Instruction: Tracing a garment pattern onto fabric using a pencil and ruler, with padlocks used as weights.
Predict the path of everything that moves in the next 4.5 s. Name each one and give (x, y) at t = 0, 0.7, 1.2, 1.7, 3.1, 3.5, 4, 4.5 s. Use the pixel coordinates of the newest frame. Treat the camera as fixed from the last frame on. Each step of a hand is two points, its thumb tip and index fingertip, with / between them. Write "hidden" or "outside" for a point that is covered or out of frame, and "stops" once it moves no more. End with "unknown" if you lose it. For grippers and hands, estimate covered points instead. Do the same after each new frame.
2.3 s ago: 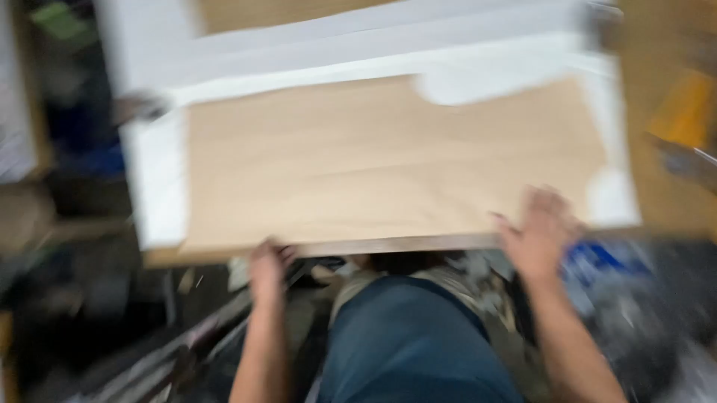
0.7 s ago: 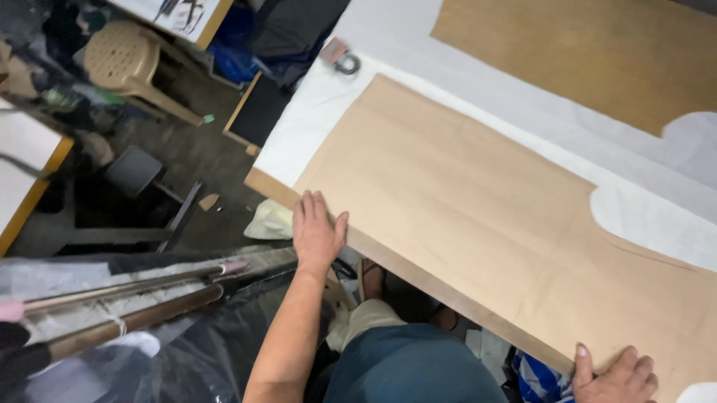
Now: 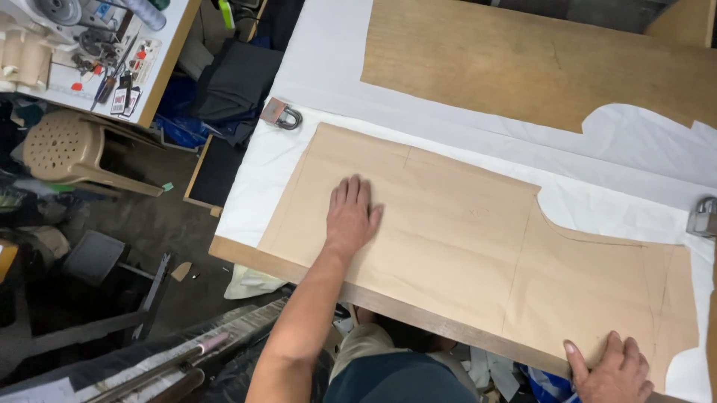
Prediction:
brown paper garment pattern: (476, 246) (479, 249) (435, 240) (460, 234) (447, 242) stops
silver padlock with shackle: hidden hidden outside outside (619, 305) stops
square padlock body without shackle: hidden hidden outside outside outside outside outside (610, 272)
left hand: (380, 206)/(365, 181) (344, 154)/(330, 139) (521, 313)/(532, 281) (545, 326)/(547, 287) (537, 326)/(541, 288) (540, 325)/(539, 285) (546, 322)/(544, 284) (540, 327)/(542, 287)
right hand: (565, 348)/(617, 334) (566, 346)/(613, 329) (562, 338)/(610, 328) (592, 345)/(628, 336) (595, 310)/(632, 301) outside outside (605, 292)/(609, 264)

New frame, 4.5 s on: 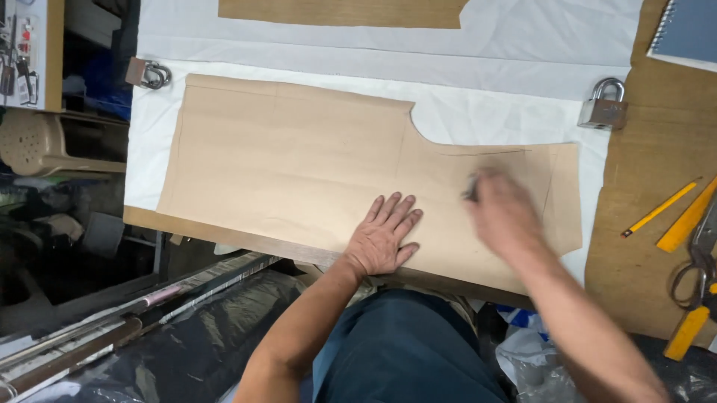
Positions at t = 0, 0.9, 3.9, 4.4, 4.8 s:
square padlock body without shackle: (475, 187) (365, 182) (346, 176) stops
rusty silver padlock: (603, 106) (603, 106) (603, 106) (592, 108) (581, 104)
left hand: (418, 250)/(421, 211) (313, 220)/(311, 186) unknown
right hand: (469, 208)/(479, 178) (360, 203)/(366, 174) (485, 261)/(515, 261) (569, 133)/(610, 129) (578, 93)/(582, 112)

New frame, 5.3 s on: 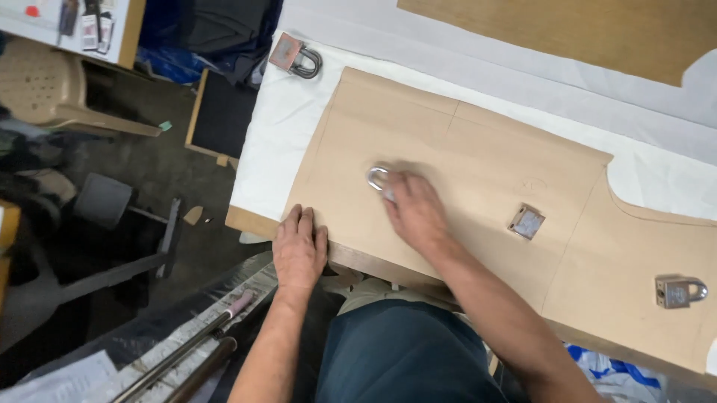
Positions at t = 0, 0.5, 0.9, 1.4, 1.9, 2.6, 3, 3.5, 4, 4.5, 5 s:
rusty silver padlock: (384, 181) (367, 181) stops
left hand: (325, 230)/(311, 208) (324, 230)/(310, 210) (318, 226)/(312, 215) (424, 281)/(427, 254) (477, 339)/(477, 323) (484, 349)/(481, 332) (476, 346)/(473, 330) (501, 331)/(505, 319) (550, 350)/(543, 335) (583, 348)/(577, 335) (588, 347)/(587, 333)
right hand: (388, 201)/(393, 173) (389, 222)/(409, 187) (497, 283)/(522, 270) (710, 349)/outside outside outside outside outside outside outside outside

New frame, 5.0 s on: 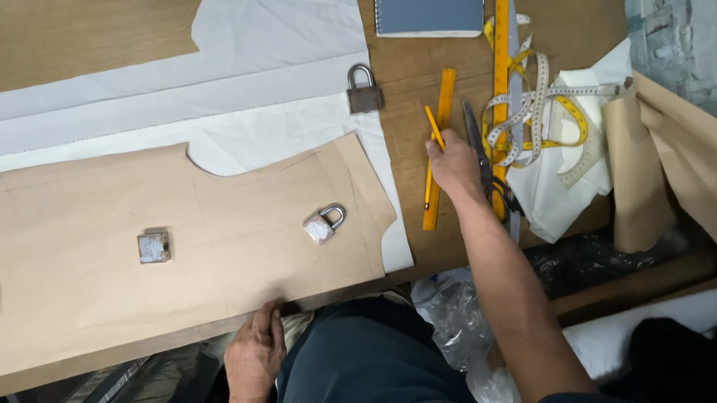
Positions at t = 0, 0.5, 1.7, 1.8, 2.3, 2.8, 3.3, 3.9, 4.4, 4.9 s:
short orange ruler: (439, 149) (439, 126) (455, 150) (455, 150) (462, 136) (456, 184) (346, 196) stops
yellow pencil: (435, 128) (448, 165) (442, 238) (464, 221) (474, 187) (467, 244) (403, 265) (334, 318) (350, 309) (352, 119)
left hand: (275, 316)/(276, 301) (243, 345)/(244, 328) (311, 316)/(311, 295) (304, 316)/(302, 293) (296, 308)/(293, 289) (297, 303)/(293, 286) (294, 306)/(293, 287) (295, 300)/(294, 281) (351, 217)/(338, 179) (357, 226)/(340, 180)
right hand: (431, 141)/(435, 149) (445, 172)/(454, 179) (434, 236)/(439, 229) (453, 223)/(458, 215) (468, 199)/(482, 194) (454, 248)/(455, 241) (399, 266)/(404, 257) (362, 310)/(359, 283) (367, 304)/(360, 280) (368, 131)/(364, 96)

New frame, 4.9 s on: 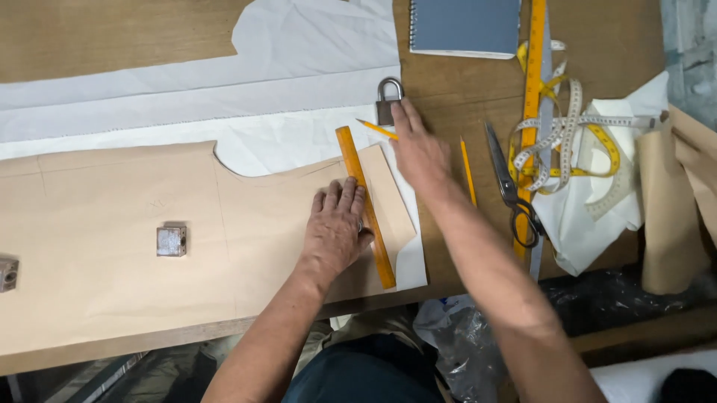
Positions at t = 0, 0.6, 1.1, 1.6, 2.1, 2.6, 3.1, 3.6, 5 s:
large dark padlock: (390, 104) (396, 91) (395, 98) stops
short orange ruler: (365, 207) (372, 200) (384, 191) (386, 191) (385, 190) (388, 194) (389, 194) (387, 196) (388, 190)
yellow pencil: (380, 130) (406, 110) (462, 188) (442, 231) (437, 237) (438, 238) (438, 238) (410, 173) (394, 172)
left hand: (374, 238)/(361, 190) (384, 233)/(371, 183) (399, 232)/(381, 182) stops
right hand: (394, 144)/(393, 109) (410, 121)/(412, 97) (450, 186)/(435, 189) (421, 233)/(423, 206) (412, 255)/(421, 215) (413, 255)/(421, 216) (413, 256)/(421, 216) (402, 175)/(396, 157) (415, 200)/(401, 183)

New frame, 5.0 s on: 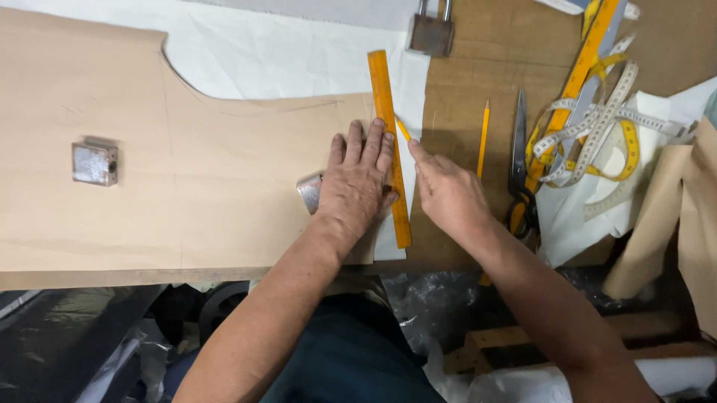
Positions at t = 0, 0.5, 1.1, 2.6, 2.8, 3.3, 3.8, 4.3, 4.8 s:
silver padlock with shackle: (311, 190) (311, 190) (311, 190) (311, 190) (337, 196) (339, 214) stops
short orange ruler: (390, 149) (388, 147) (361, 145) (365, 233) stops
yellow pencil: (404, 131) (426, 242) (472, 117) (401, 273) (392, 275) (388, 277) stops
left hand: (394, 198)/(388, 139) (391, 198)/(387, 139) (344, 153)/(364, 115) (335, 258)/(356, 247) (331, 230)/(346, 213) (326, 114)/(320, 96) (323, 100)/(320, 94) (323, 101)/(321, 97) (361, 165)/(374, 147)
right hand: (421, 171)/(410, 146) (457, 266)/(433, 240) (477, 142)/(463, 93) (360, 261)/(411, 260) (358, 261)/(405, 261) (360, 262)/(398, 258) stops

